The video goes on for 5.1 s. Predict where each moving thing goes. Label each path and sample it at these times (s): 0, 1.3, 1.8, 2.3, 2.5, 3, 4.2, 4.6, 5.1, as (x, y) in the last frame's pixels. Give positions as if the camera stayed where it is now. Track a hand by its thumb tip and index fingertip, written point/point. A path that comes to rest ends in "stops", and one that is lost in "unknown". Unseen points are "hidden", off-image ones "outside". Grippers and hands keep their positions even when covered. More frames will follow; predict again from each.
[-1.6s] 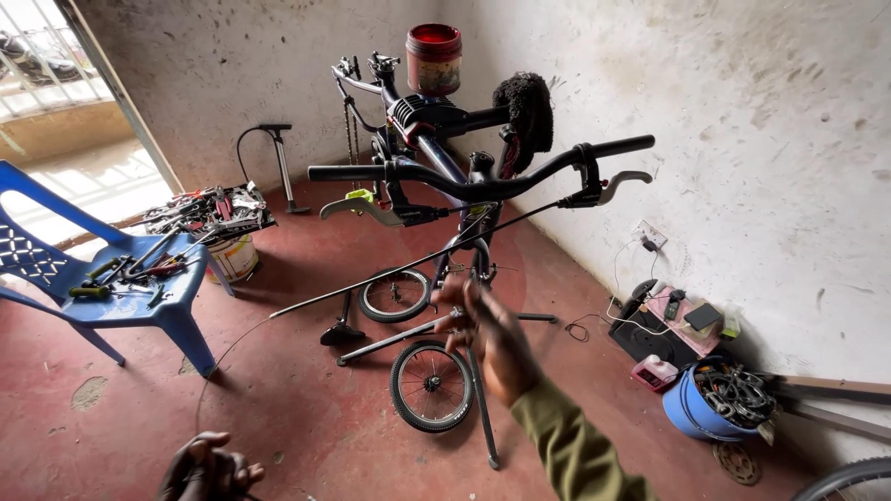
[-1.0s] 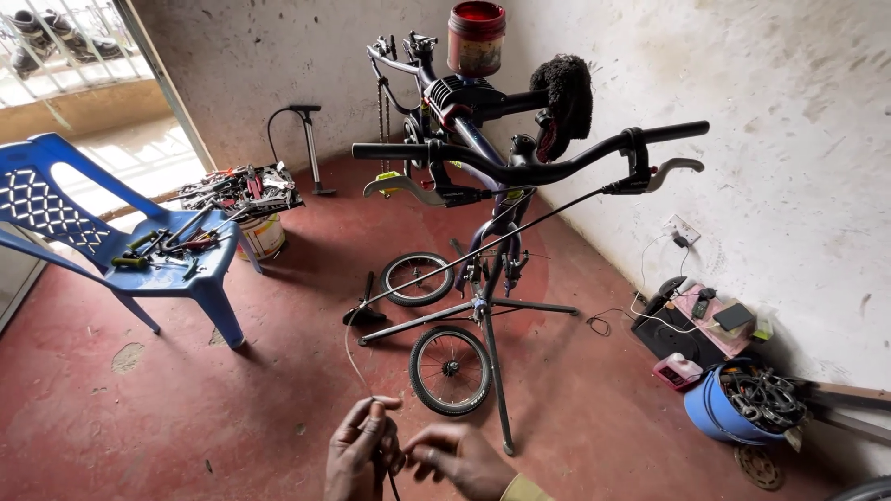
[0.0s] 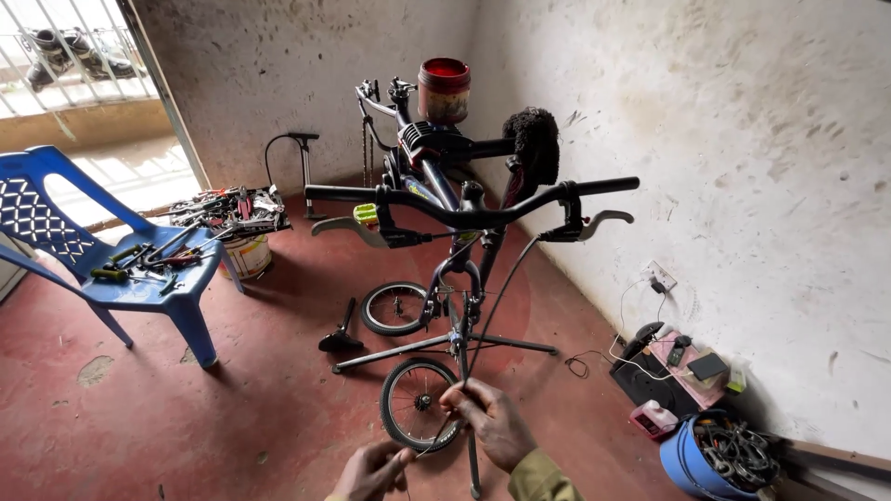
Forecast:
black brake cable: (483, 327) (437, 270) (429, 267) (410, 308) (440, 324) (585, 331) (454, 245) (460, 235) (522, 234)
left hand: (411, 450)/(415, 460) (418, 210)/(423, 209) (432, 173)/(432, 184) (409, 259)/(399, 282) (423, 304)/(410, 321) (473, 386)/(479, 391) (504, 251)/(481, 217) (518, 293)/(530, 280) (517, 256)/(516, 251)
right hand: (451, 392)/(442, 405) (467, 180)/(459, 178) (443, 172)/(438, 169) (475, 207)/(466, 208) (471, 240)/(458, 240) (542, 314)/(487, 336) (548, 290)/(537, 300) (545, 264)/(538, 273) (528, 215)/(526, 214)

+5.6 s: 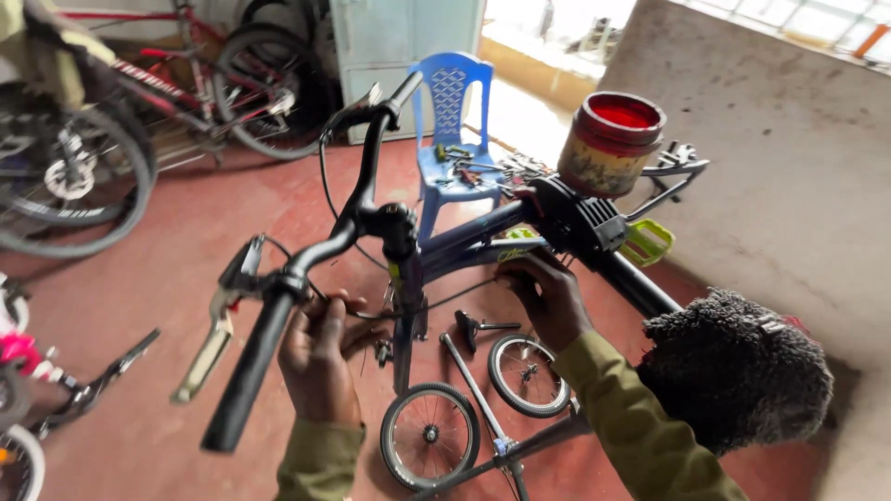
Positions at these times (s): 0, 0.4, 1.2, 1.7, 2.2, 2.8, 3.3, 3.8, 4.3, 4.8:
black brake cable: (439, 302) (397, 310) (451, 261) (452, 259) (453, 262) (477, 251) (491, 254) (494, 257) (520, 252) (481, 268)
left hand: (336, 306)/(344, 300) (285, 323)/(280, 321) (290, 334)/(285, 331) (305, 333)/(302, 341) (384, 339)/(372, 354) (536, 258)/(536, 253) (546, 266)/(550, 267) (537, 257)/(538, 259) (533, 263)/(534, 257) (535, 251)/(536, 264)
right hand: (503, 277)/(498, 274) (479, 265)/(490, 257) (494, 244)/(494, 236) (505, 241)/(501, 233) (515, 244)/(518, 240) (548, 283)/(552, 262) (532, 444)/(521, 438) outside/(725, 479) outside/(862, 478) outside/(881, 394)

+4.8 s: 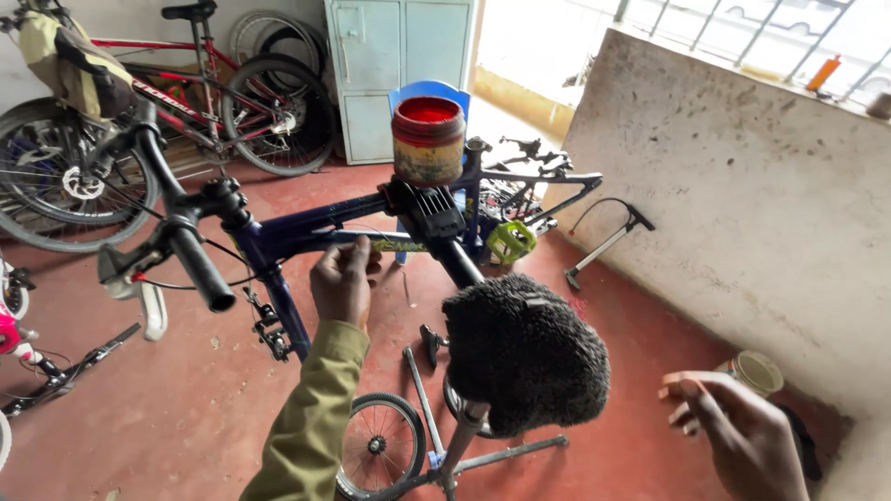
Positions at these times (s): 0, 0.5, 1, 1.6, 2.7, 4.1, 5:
red grease tub: (429, 141) (426, 141) (546, 257) (534, 292) (551, 288) (534, 300) (534, 300)
left hand: (363, 236)/(371, 250) (413, 110)/(393, 106) (511, 259)/(512, 192) (483, 311)/(507, 244) (510, 277)/(499, 267) (372, 298)/(384, 293) (170, 220)/(183, 224)
right hand: (689, 382)/(669, 384) (420, 167)/(462, 101) (529, 288)/(585, 199) (505, 337)/(566, 250) (527, 321)/(596, 251) (499, 335)/(494, 343) (300, 156)/(306, 185)

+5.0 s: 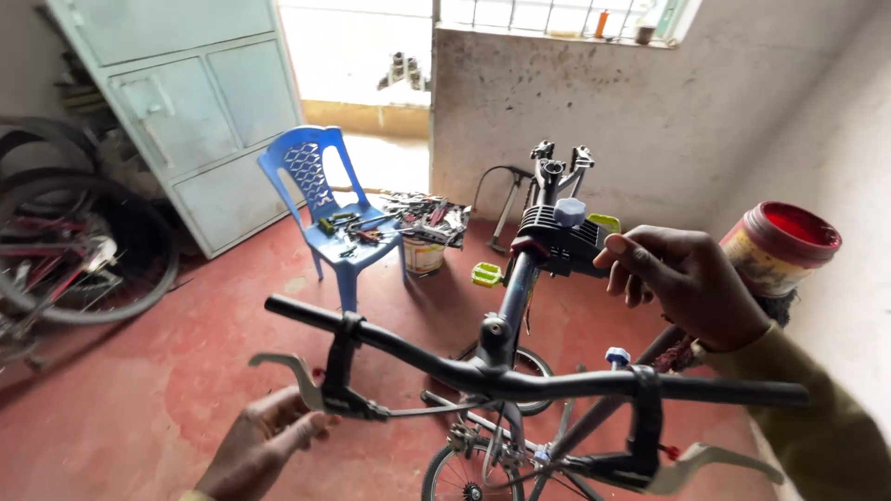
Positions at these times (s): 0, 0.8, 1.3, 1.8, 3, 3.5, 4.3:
purple bicycle frame with handlebars: (518, 289) (518, 289) (518, 289) (523, 324) (519, 313) stops
repair stand clamp with blue knob: (560, 237) (544, 239) (547, 265) (545, 267) (510, 214) (528, 233) (508, 209)
left hand: (323, 417)/(332, 411) (506, 209)/(515, 233) (526, 191)/(532, 220) (548, 220)/(547, 232) (542, 210)/(566, 225) (555, 199)/(567, 229) (560, 203)/(572, 234)
right hand: (616, 242)/(601, 268) (521, 201)/(568, 229) (539, 216)/(566, 217) (556, 197)/(583, 228) (503, 166)/(512, 169) (525, 186)/(555, 186) (520, 157)/(519, 166)

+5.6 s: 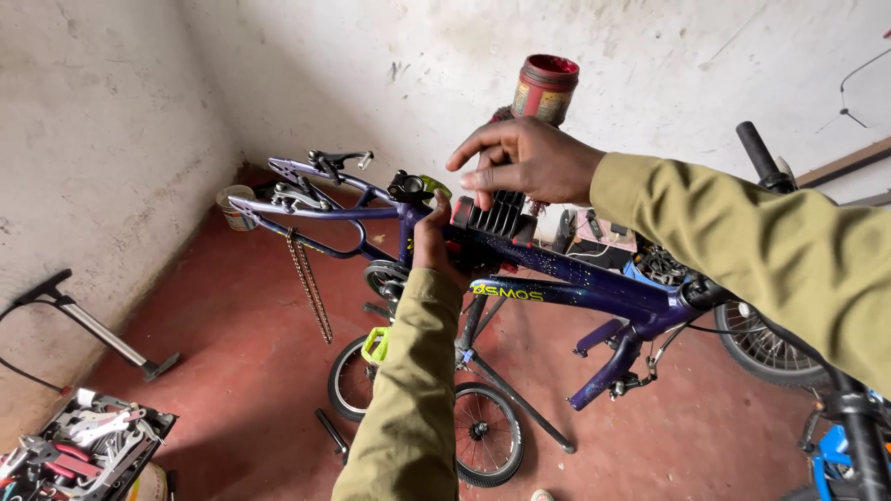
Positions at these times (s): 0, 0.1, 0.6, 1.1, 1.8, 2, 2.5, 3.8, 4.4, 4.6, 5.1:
purple bicycle frame with handlebars: (540, 262) (536, 259) (530, 251) (537, 255) (529, 249) (520, 245) (526, 241) (492, 249) (465, 332) (471, 355) (478, 455)
repair stand clamp with blue knob: (494, 213) (491, 205) (494, 195) (495, 199) (494, 191) stops
left hand: (436, 189)/(472, 211) (440, 188)/(465, 214) (445, 184)/(458, 202) (480, 230)/(425, 213) (530, 278)/(508, 226) (488, 267)/(471, 255) (386, 193)/(396, 230) (435, 183)/(422, 186) (380, 299)/(389, 305) (392, 330)/(385, 324) (518, 409)/(500, 391)
right hand: (464, 190)/(451, 176) (464, 168)/(461, 154) (486, 171)/(496, 147) (488, 190)/(482, 145) (486, 157)/(498, 140) (504, 161)/(492, 161) (626, 242)/(577, 260) (555, 271)/(544, 276) (530, 326)/(535, 324) (561, 344)/(536, 347) (527, 393)/(524, 408)

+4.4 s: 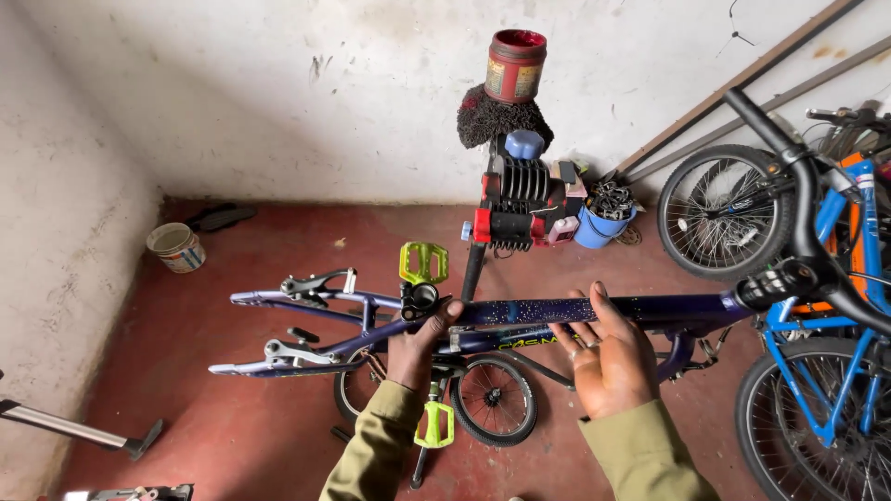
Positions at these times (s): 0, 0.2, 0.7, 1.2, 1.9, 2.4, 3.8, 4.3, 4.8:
purple bicycle frame with handlebars: (536, 312) (530, 330) (551, 416) (599, 452) (556, 433) (517, 388) (475, 209) stops
left hand: (457, 303)/(454, 306) (462, 328)/(436, 325) (585, 366)/(556, 355) (643, 407)/(596, 377) (492, 340)/(479, 369) (395, 309)/(408, 348) (376, 155)/(398, 188) (408, 187)/(419, 209) (405, 184)/(421, 207)
right hand: (596, 290)/(589, 286) (607, 298)/(580, 306) (576, 349)/(573, 363) (578, 449)/(589, 455) (597, 492)/(609, 461) (623, 421)/(643, 399) (583, 202)/(599, 190) (583, 193)/(600, 181) (547, 255)/(544, 251)

